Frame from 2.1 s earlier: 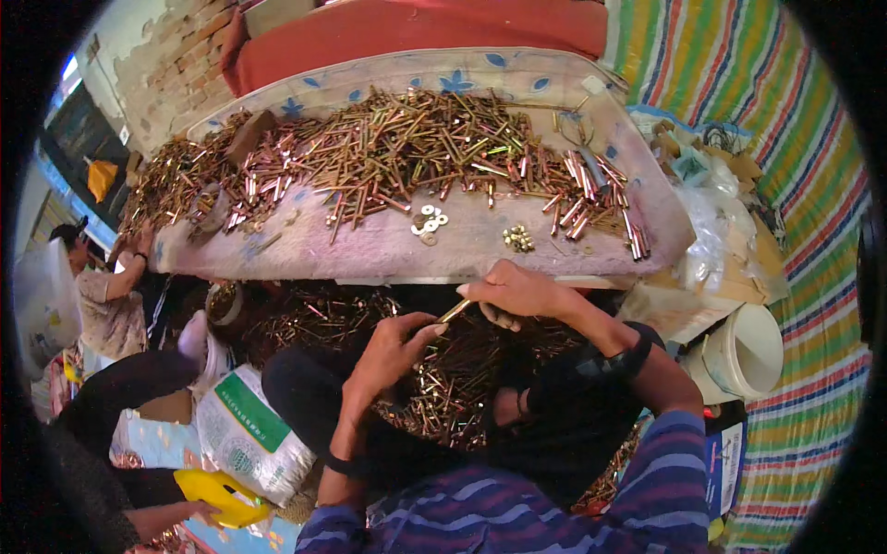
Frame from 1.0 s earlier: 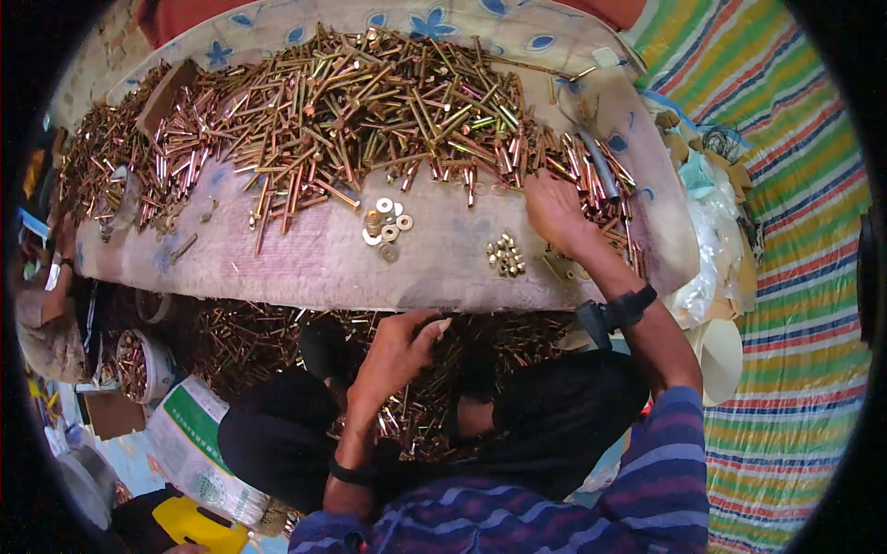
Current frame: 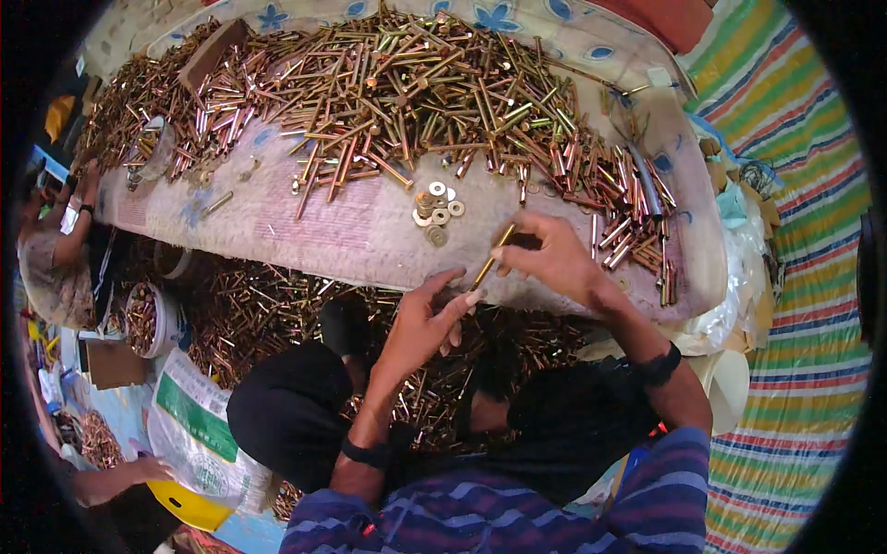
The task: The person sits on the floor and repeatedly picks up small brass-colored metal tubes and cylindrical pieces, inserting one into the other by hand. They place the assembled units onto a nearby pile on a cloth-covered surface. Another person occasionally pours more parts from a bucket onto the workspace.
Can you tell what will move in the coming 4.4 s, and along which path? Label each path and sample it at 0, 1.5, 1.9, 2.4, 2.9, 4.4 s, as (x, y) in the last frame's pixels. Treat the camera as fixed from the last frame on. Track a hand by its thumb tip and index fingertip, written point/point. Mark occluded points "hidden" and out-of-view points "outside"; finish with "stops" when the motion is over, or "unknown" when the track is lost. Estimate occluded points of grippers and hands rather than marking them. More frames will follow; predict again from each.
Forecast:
long brass bolt: (492, 258) (443, 251) (464, 263) (460, 265) (463, 274) (480, 262)
left hand: (471, 294)/(469, 282) (440, 282)/(445, 288) (448, 293)/(449, 287) (444, 292)/(445, 284) (446, 294)/(445, 288) (464, 291)/(469, 289)
right hand: (499, 253)/(498, 247) (467, 218)/(467, 219) (496, 238)/(482, 235) (496, 255)/(483, 249) (496, 252)/(481, 250) (559, 231)/(557, 230)

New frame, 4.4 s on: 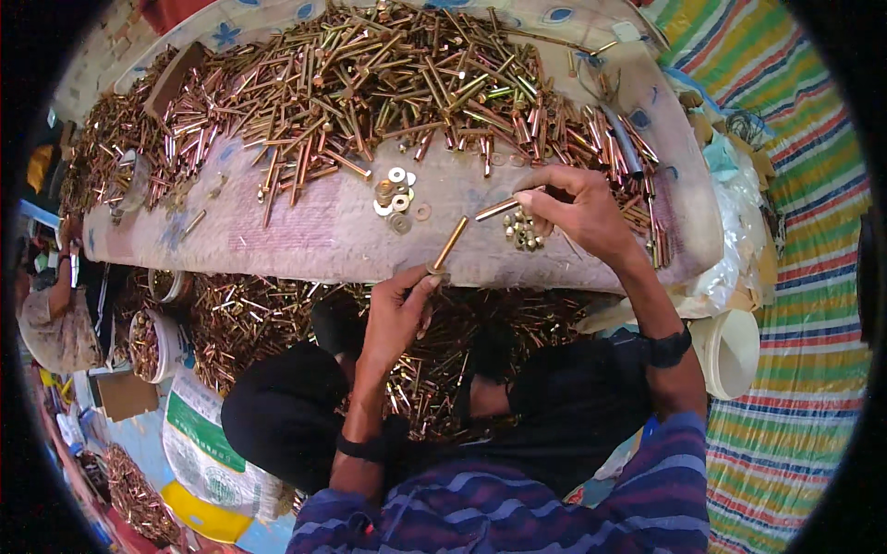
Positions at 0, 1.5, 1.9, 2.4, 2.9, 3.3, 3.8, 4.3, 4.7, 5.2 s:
long brass bolt: (449, 245) (442, 251) (441, 251) (447, 255) (448, 266) (445, 271) (444, 277) (448, 279) (445, 284) (441, 282)
brass sleeve tube: (498, 209) (441, 255) (439, 255) (444, 259) (444, 268) (441, 274) (443, 278) (447, 280) (443, 285) (439, 283)
small brass cone nut: hidden (515, 218) (507, 213) (470, 233) (470, 245) (468, 251) (464, 264) (468, 265) (465, 272) (458, 268)
left hand: (435, 277)/(442, 275) (435, 283)/(443, 280) (435, 284)/(442, 284) (433, 287)/(440, 283) (424, 297)/(428, 288) (423, 297)/(422, 288) (426, 299)/(426, 288) (428, 300)/(430, 289) (427, 299)/(430, 290) (423, 305)/(425, 295)
right hand: (524, 202)/(524, 201) (510, 226)/(520, 221) (503, 224)/(511, 215) (479, 242)/(472, 226) (482, 250)/(472, 235) (479, 257)/(472, 241) (474, 255)/(502, 251) (473, 266)/(496, 263) stops

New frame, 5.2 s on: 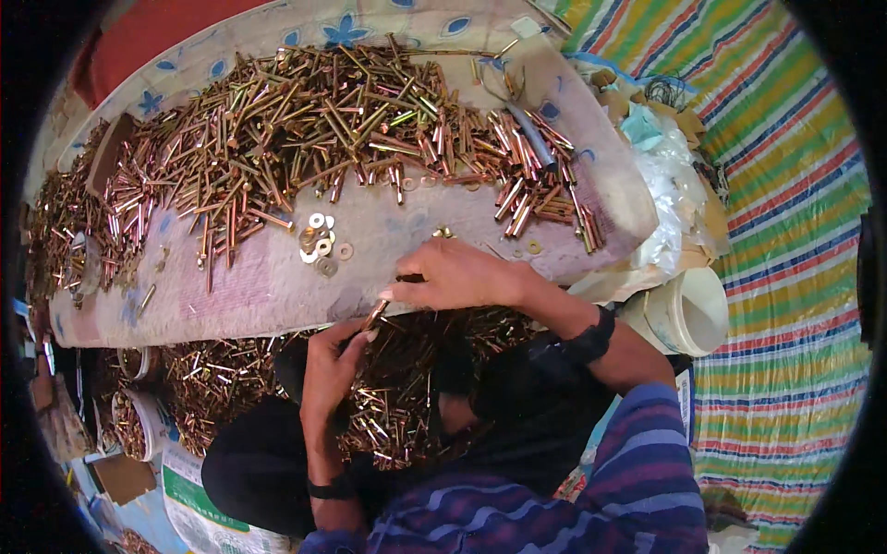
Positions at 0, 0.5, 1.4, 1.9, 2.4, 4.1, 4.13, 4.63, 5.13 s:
long brass bolt: (376, 314) (392, 316) (408, 336) (406, 337) (403, 340) (407, 340) (407, 340) (408, 341) (415, 340)
brass sleeve tube: (374, 316) (389, 319) (406, 337) (405, 338) (402, 341) (406, 342) (406, 342) (406, 343) (413, 341)
small brass cone nut: (385, 299) (412, 296) (432, 323) hidden hidden hidden hidden hidden hidden
gray-handled pliers: (528, 129) (528, 129) (524, 120) (523, 97) (526, 94) (526, 114) stops
left hand: (366, 339)/(367, 329) (376, 346)/(374, 338) (396, 350)/(388, 344) (394, 350)/(385, 350) (392, 352)/(386, 348) (400, 351)/(387, 346) (401, 352)/(386, 348) (392, 349)/(386, 343) (404, 352)/(387, 346)
right hand: (394, 291)/(422, 290) (438, 201)/(457, 200) (541, 149)/(552, 147) (557, 108)/(558, 103) (566, 114)/(570, 107) (599, 211)/(607, 201) (600, 212)/(607, 203) (574, 212)/(580, 193) (540, 195)/(548, 194)

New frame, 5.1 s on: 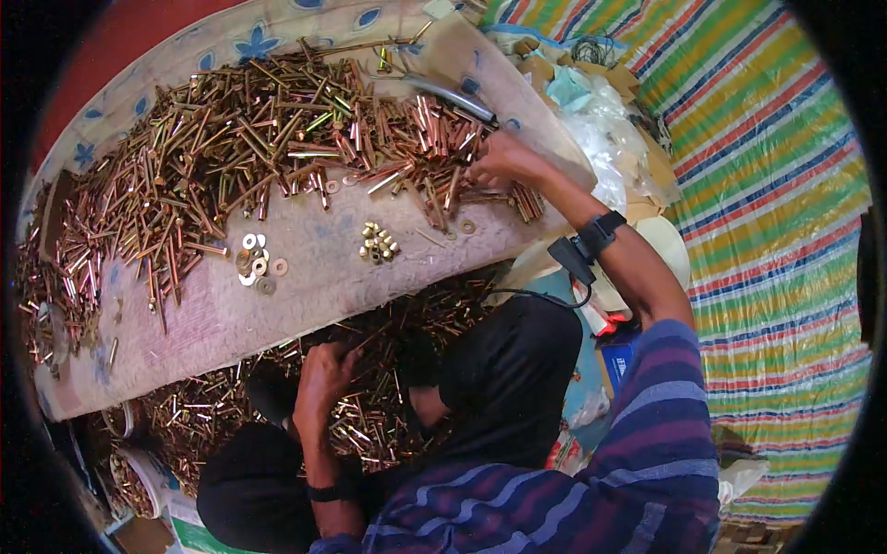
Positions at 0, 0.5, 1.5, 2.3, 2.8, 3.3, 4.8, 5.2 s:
bunch of copper-colored sleeve tubes: (441, 169) (434, 178) (409, 152) (405, 150) (387, 164) (333, 168) stops
left hand: (360, 355)/(344, 352) (356, 351)/(351, 348) (360, 356)/(350, 357) (357, 358)/(344, 361) (357, 361)/(342, 365) (355, 359)/(339, 364) (350, 363)/(344, 345) (363, 355)/(358, 341)
right hand: (469, 173)/(478, 170) (469, 220)/(483, 178) (403, 198)/(417, 138) (440, 161)/(454, 114) (415, 201)/(424, 146) (345, 169)/(350, 139) (319, 249)/(323, 236) (321, 205)/(325, 185)

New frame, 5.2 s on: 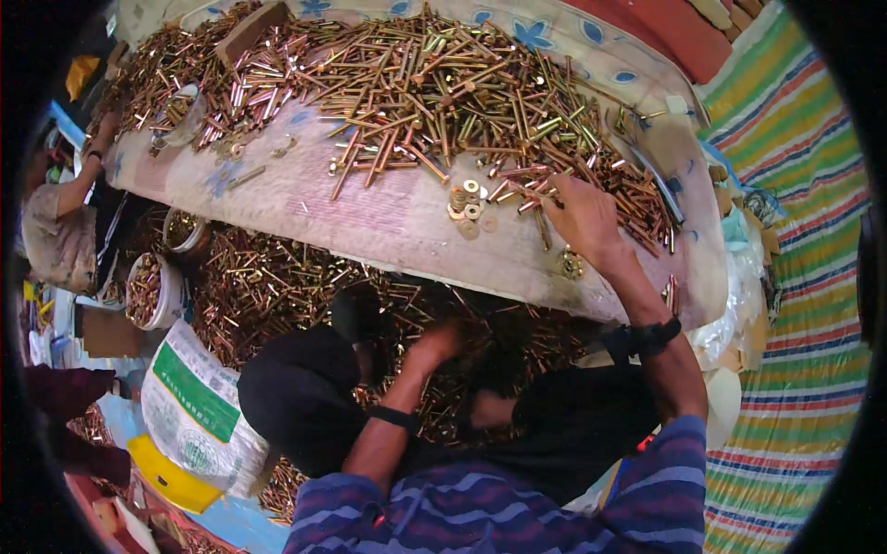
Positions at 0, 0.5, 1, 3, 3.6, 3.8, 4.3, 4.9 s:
long brass bolt: hidden hidden (524, 168) (466, 268) (456, 272) (455, 273) (460, 262) (466, 264)
brass sleeve tube: hidden hidden hidden hidden hidden (492, 238) (496, 241) (511, 227)
left hand: (474, 337)/(475, 323) (461, 341)/(450, 339) (474, 329)/(458, 321) (455, 292)/(460, 291) (444, 293)/(447, 291) (445, 294)/(446, 292) (446, 291)/(452, 290) (449, 293)/(455, 290)
right hand: (547, 202)/(557, 189) (484, 160)/(490, 148) (539, 150)/(542, 146) (493, 243)/(485, 241) (485, 254)/(475, 251) (480, 261)/(475, 264) (496, 250)/(506, 244) (532, 211)/(524, 210)

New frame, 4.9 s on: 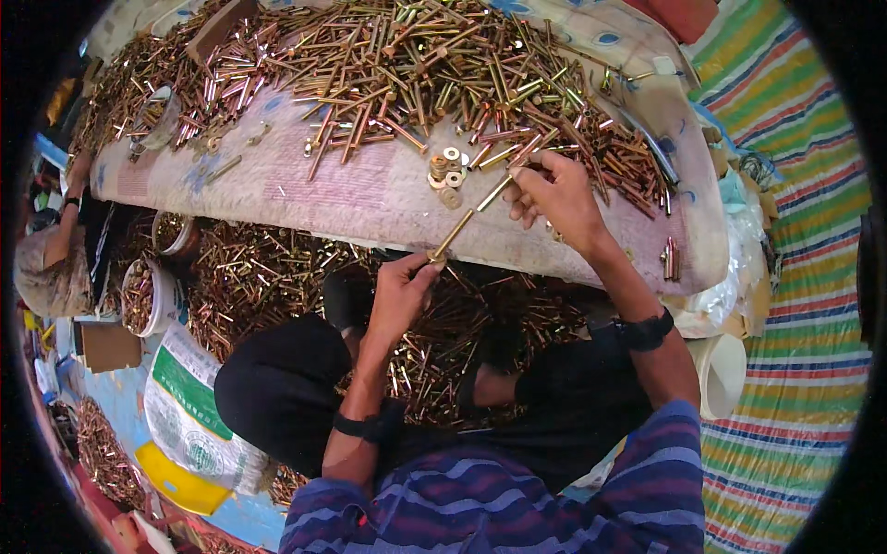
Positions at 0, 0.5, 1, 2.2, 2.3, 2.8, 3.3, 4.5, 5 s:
long brass bolt: (452, 235) (452, 238) (455, 240) (458, 240) (458, 240) (467, 249) (474, 231) (464, 253) (464, 255)
brass sleeve tube: (495, 193) (492, 200) (493, 202) (454, 245) (454, 245) (464, 253) (470, 235) (461, 257) (460, 258)
left hand: (436, 266)/(443, 263) (436, 268)/(442, 265) (437, 270)/(443, 267) (449, 271)/(452, 272) (448, 269)/(450, 278) (458, 269)/(458, 265) (462, 256)/(456, 263) (446, 272)/(447, 267) (447, 275)/(447, 272)
right hand: (516, 174)/(508, 174) (516, 180)/(506, 174) (519, 180)/(511, 181) (499, 221)/(500, 221) (536, 204)/(536, 196) (574, 215)/(579, 210) (584, 191)/(589, 186) (496, 237)/(499, 230) (495, 242)/(502, 233)

